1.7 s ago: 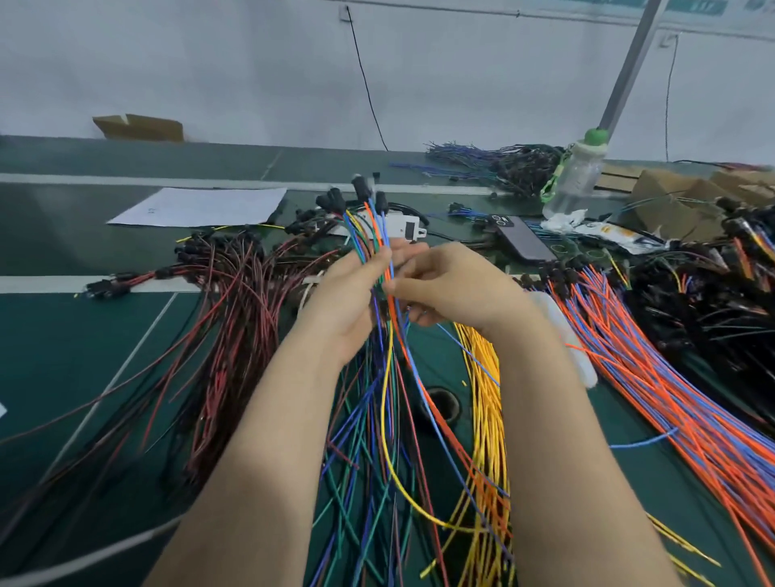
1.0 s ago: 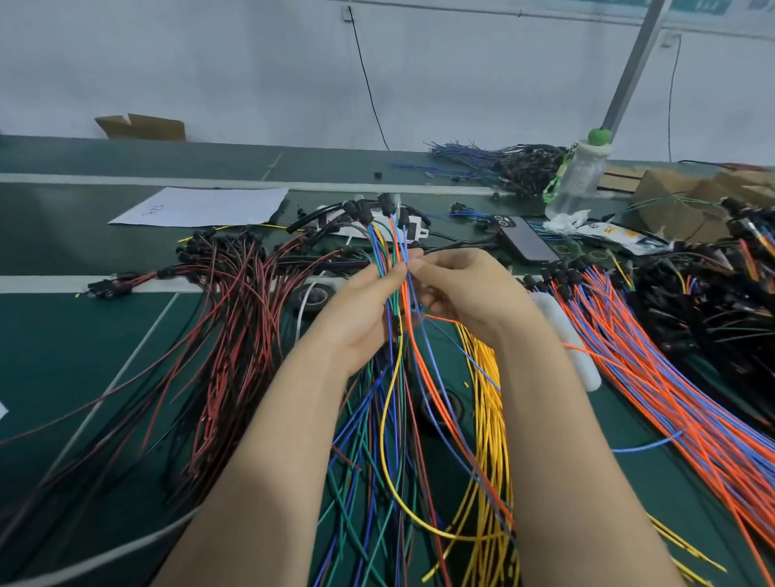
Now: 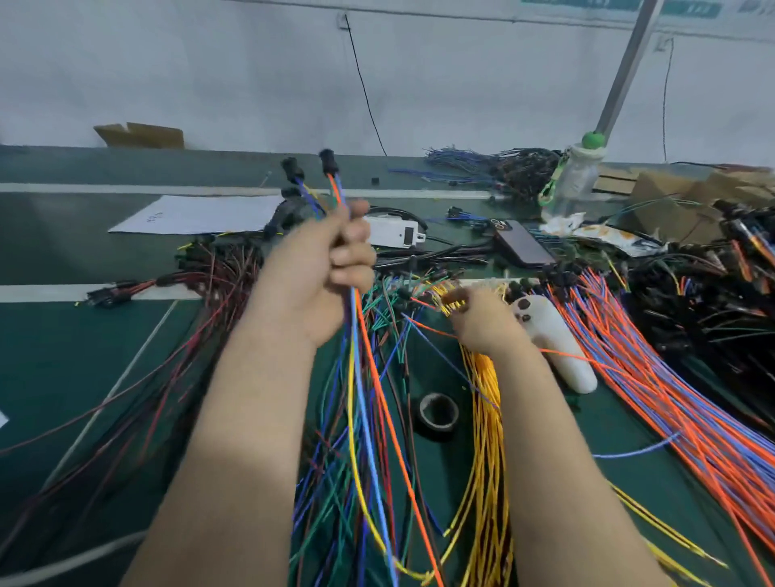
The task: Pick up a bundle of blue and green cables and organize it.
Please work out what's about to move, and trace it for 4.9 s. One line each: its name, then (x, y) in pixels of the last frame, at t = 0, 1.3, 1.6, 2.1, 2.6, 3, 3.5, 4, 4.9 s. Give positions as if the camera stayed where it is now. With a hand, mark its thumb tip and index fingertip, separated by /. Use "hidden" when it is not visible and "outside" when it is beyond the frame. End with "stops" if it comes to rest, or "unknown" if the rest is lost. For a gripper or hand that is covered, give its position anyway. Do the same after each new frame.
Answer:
multicolored cable bundle: (357, 339) (397, 356) (406, 364) (408, 363) (468, 322) (479, 295) (518, 268) (542, 267) (560, 255)
left hand: (351, 207)/(365, 209) (400, 267)/(424, 265) (430, 288)/(444, 295) (407, 231)/(454, 298) (462, 321)/(480, 359) (460, 303)/(473, 332) (452, 281)/(462, 315) (439, 282)/(454, 309) (430, 289)/(440, 314)
right hand: (457, 313)/(444, 300) (424, 255)/(425, 262) (438, 249)/(441, 262) (411, 250)/(415, 291) (547, 214)/(534, 221) (516, 216)/(509, 235) (504, 209)/(493, 235) (528, 212)/(520, 234) (528, 218)/(505, 241)

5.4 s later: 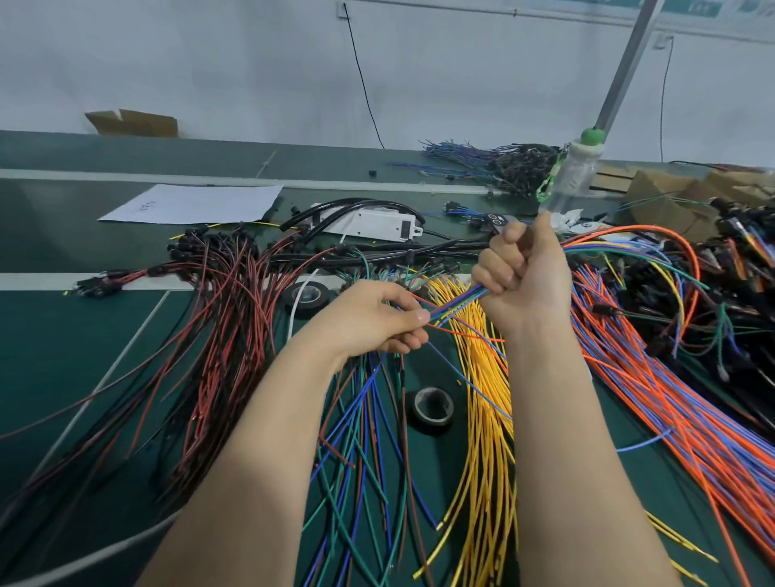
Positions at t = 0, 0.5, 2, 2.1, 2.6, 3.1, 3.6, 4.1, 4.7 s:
multicolored cable bundle: (574, 248) (596, 263) (574, 263) (568, 261) (551, 262) (578, 250) (582, 259) (577, 259) (576, 268)
left hand: (427, 315)/(426, 319) (415, 278)/(426, 267) (387, 247)/(428, 254) (386, 248)/(427, 257) (379, 246)/(415, 248) (424, 271)/(433, 280) (434, 277)/(443, 271) (429, 270)/(440, 259) (438, 270)/(454, 263)
right hand: (540, 211)/(514, 237) (557, 227)/(543, 241) (507, 221)/(498, 239) (491, 217)/(485, 237) (465, 217)/(451, 241) (521, 218)/(489, 235) (514, 224)/(501, 237) (491, 220)/(494, 235) (472, 218)/(480, 235)

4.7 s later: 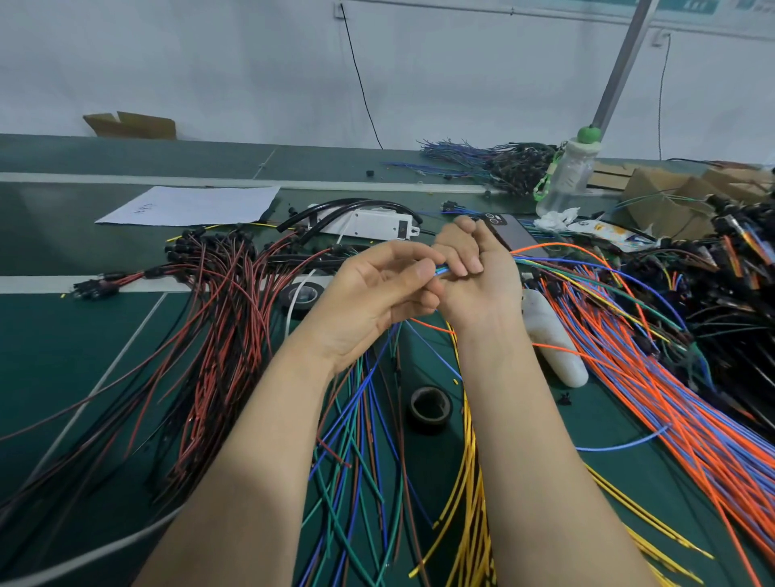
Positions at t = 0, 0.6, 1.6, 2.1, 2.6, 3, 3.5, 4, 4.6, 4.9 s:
multicolored cable bundle: (569, 266) (571, 266) (569, 259) (550, 260) (558, 259) (554, 258) (577, 248) (585, 263) (584, 269) (586, 271)
left hand: (431, 269)/(447, 262) (416, 272)/(426, 261) (396, 253)/(414, 270) (386, 270)/(404, 266) (410, 277)/(421, 293) (383, 266)/(414, 273) (427, 272)/(436, 290) (436, 274)/(445, 269) (422, 272)/(441, 264) (420, 264)/(447, 261)
right hand: (467, 217)/(474, 234) (478, 219)/(471, 232) (504, 224)/(499, 264) (465, 221)/(469, 263) (472, 226)/(475, 259) (470, 222)/(461, 259) (510, 225)/(494, 258) (516, 225)/(512, 255) (503, 230)/(504, 255) (507, 228)/(507, 255)

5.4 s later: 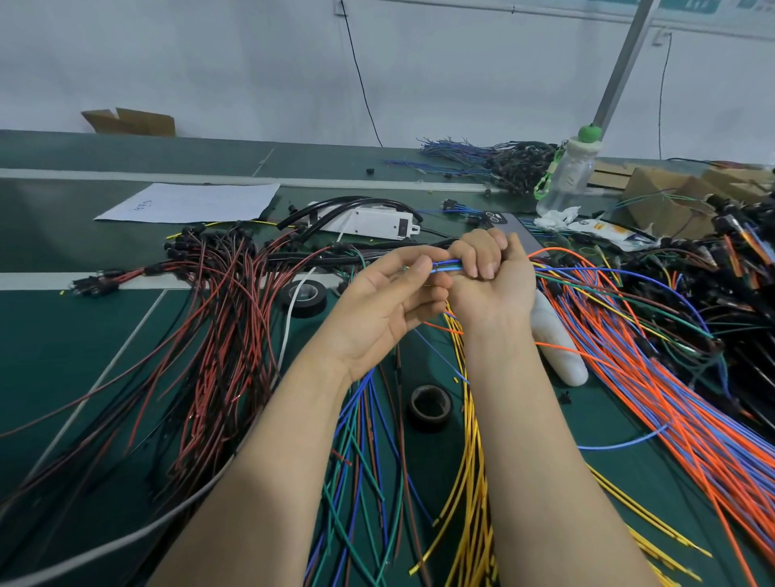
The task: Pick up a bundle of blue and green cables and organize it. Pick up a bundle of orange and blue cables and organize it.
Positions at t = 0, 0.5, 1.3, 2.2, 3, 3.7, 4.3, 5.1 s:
multicolored cable bundle: (584, 274) (580, 279) (591, 271) (606, 237) (589, 248) (557, 258) (606, 248) (615, 254)
black sleeve tube: hidden hidden hidden (410, 244) (405, 260) (284, 272) (322, 285) (338, 285)
left hand: (431, 264)/(451, 258) (423, 262)/(449, 254) (424, 264)/(442, 262) (381, 246)/(382, 245) (377, 248)/(379, 257) (400, 242)/(413, 259) (424, 267)/(428, 264) (447, 267)/(458, 268)
right hand: (498, 229)/(500, 251) (492, 223)/(498, 245) (510, 224)/(507, 247) (551, 221)/(531, 233) (490, 254)/(496, 266) (429, 252)/(432, 260) (557, 222)/(535, 236) (574, 227)/(546, 234)

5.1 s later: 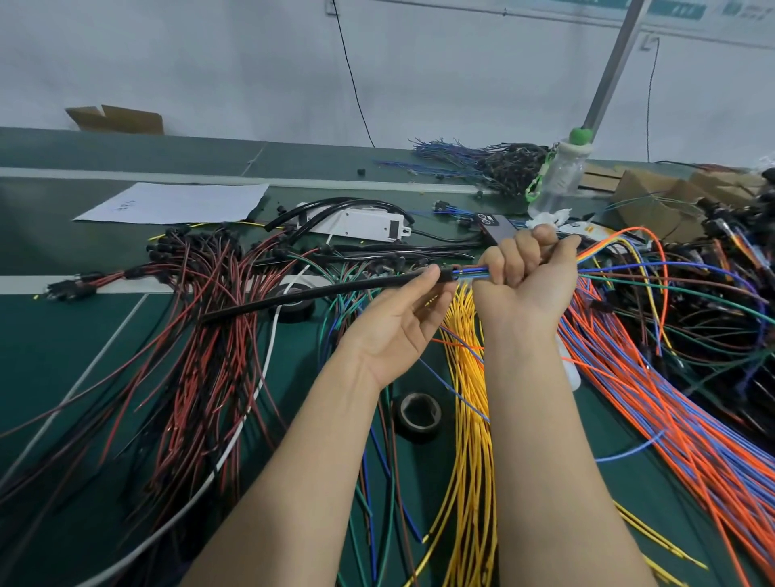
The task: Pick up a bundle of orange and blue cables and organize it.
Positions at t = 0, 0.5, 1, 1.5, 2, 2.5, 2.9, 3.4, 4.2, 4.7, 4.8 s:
multicolored cable bundle: (608, 259) (609, 258) (611, 256) (612, 256) (625, 256) (601, 267) (590, 274) (584, 275) stops
black sleeve tube: (325, 290) (320, 292) (312, 290) (315, 286) (320, 268) (343, 183) (345, 190) (344, 211) (339, 205) stops
left hand: (438, 272)/(449, 272) (436, 269)/(444, 268) (431, 261)/(431, 259) (432, 263)/(431, 258) (417, 257)/(420, 262) (436, 254)/(454, 250) (442, 264)/(461, 249) (433, 259)/(451, 247) (433, 260)/(444, 254) (428, 263)/(441, 253) (427, 261)/(439, 255)
right hand: (567, 231)/(538, 238) (572, 223)/(537, 232) (579, 220)/(533, 232) (577, 221)/(532, 231) (590, 218)/(555, 224) (536, 223)/(533, 228) (508, 225)/(512, 229) (499, 221)/(503, 225) (497, 217)/(495, 224) stops

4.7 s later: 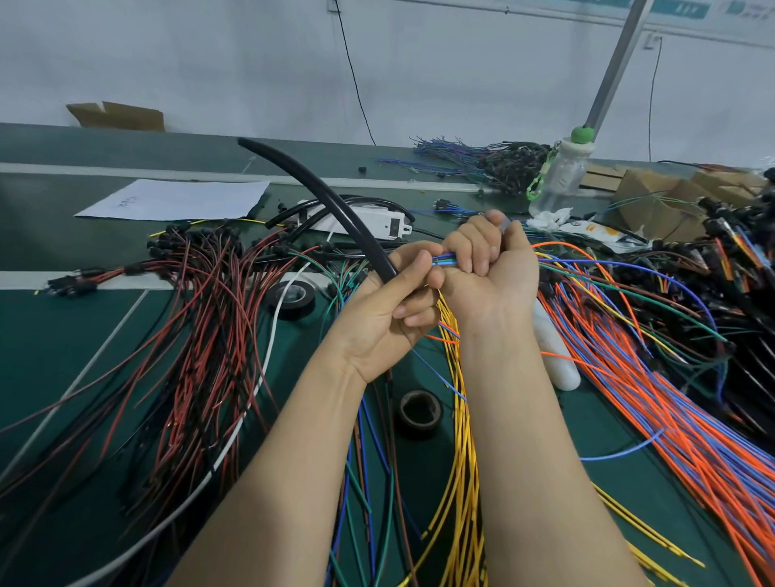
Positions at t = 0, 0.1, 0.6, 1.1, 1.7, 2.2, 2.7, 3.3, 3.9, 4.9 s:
multicolored cable bundle: (581, 271) (582, 271) (580, 271) (580, 271) (576, 266) (577, 265) (578, 270) (595, 259) (569, 253) (594, 251)
black sleeve tube: (337, 205) (336, 205) (341, 215) (340, 219) (342, 227) (339, 219) (337, 212) (311, 146) (484, 235) (379, 296)
left hand: (429, 260)/(442, 251) (428, 258)/(440, 252) (424, 256)/(439, 250) (430, 260)/(438, 255) (415, 256)/(432, 250) (424, 261)/(432, 255) (428, 262)/(437, 254) (372, 228)/(398, 258) (411, 262)/(396, 293) (362, 301)/(361, 324)
right hand: (501, 214)/(495, 222) (499, 213)/(496, 222) (497, 214)/(494, 221) (502, 212)/(494, 219) (506, 202)/(489, 212) (508, 204)/(490, 214) (501, 211)/(492, 218) (523, 209)/(500, 217) (449, 236)/(443, 255) (481, 238)/(506, 271)

